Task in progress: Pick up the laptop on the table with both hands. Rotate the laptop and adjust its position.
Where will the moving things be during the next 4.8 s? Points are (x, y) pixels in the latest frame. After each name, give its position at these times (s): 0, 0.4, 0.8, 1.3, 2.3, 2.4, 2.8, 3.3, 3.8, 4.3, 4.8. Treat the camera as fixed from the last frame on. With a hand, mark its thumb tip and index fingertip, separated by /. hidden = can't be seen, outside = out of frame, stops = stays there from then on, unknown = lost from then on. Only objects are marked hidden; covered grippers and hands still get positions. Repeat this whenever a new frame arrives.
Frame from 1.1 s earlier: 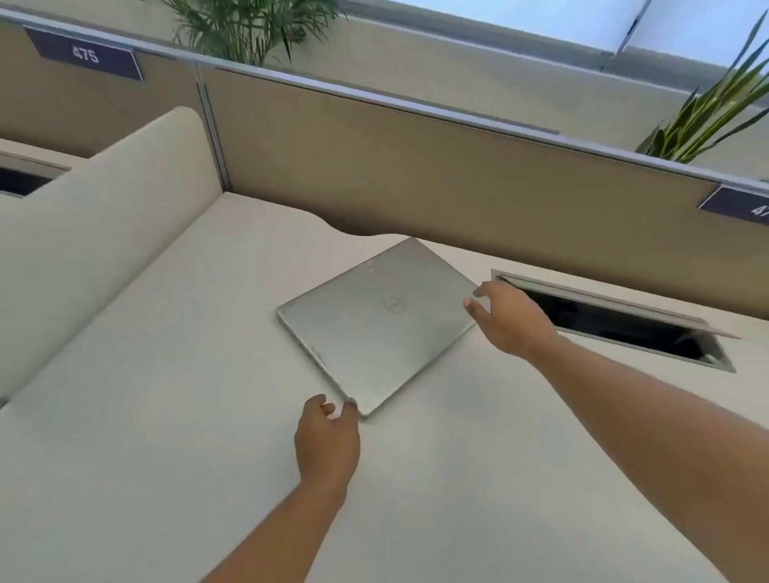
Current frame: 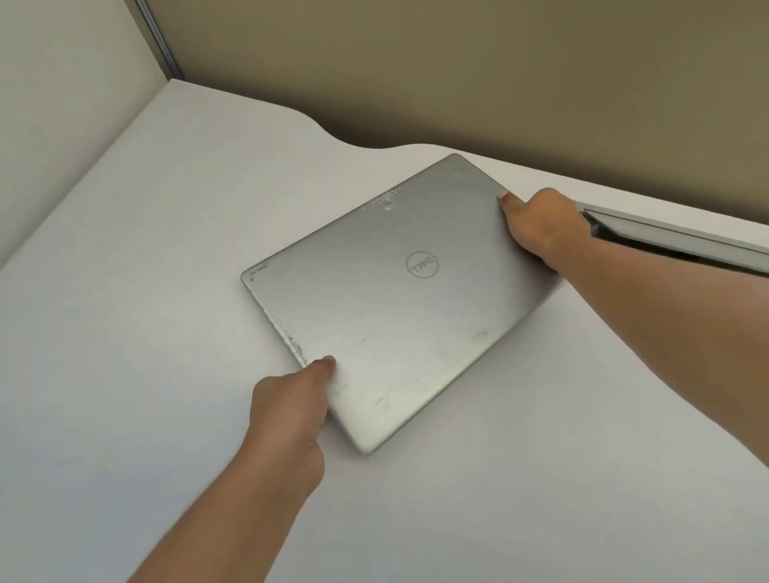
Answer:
silver Dell laptop: (408, 288) (456, 357) (555, 571) outside outside outside outside outside outside outside outside
left hand: (331, 356)/(324, 373) (344, 457)/(334, 469) outside outside outside outside outside outside outside (450, 572)/(388, 531) (464, 548)/(427, 532)
right hand: (508, 192)/(530, 211) (586, 232)/(601, 266) (720, 378)/(719, 418) (758, 538)/outside (739, 560)/(760, 582) (743, 562)/(760, 579) (741, 578)/(760, 573) (735, 580)/(758, 570) (729, 582)/(736, 569) outside outside

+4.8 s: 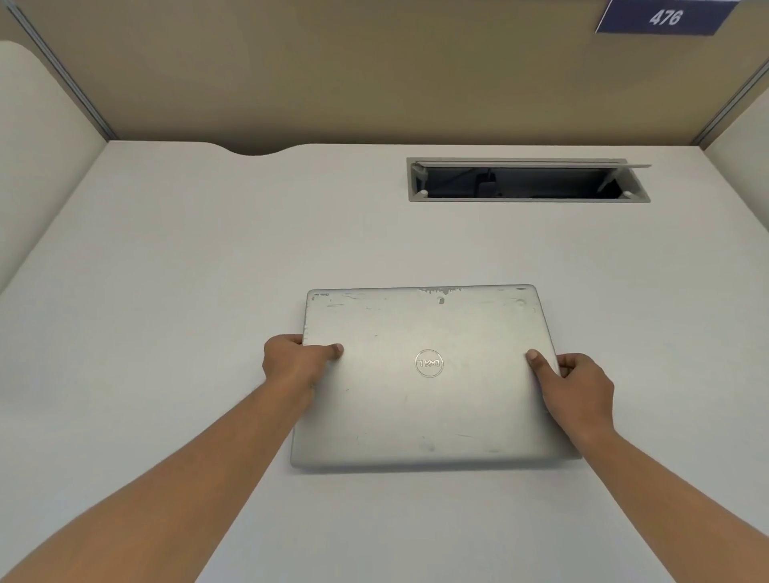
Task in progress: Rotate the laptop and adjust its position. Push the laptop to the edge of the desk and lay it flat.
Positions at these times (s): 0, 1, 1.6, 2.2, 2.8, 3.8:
silver Dell laptop: (429, 375) (429, 376) (428, 374) (415, 297) (412, 261) (411, 261)
left hand: (344, 347)/(321, 345) (341, 352)/(297, 349) (363, 340)/(299, 357) (357, 263)/(296, 283) (359, 234)/(307, 247) (379, 236)/(360, 208)
right hand: (533, 349)/(551, 364) (530, 354)/(551, 359) (528, 337)/(554, 360) (510, 264)/(533, 285) (497, 231)/(519, 252) (479, 230)/(492, 214)

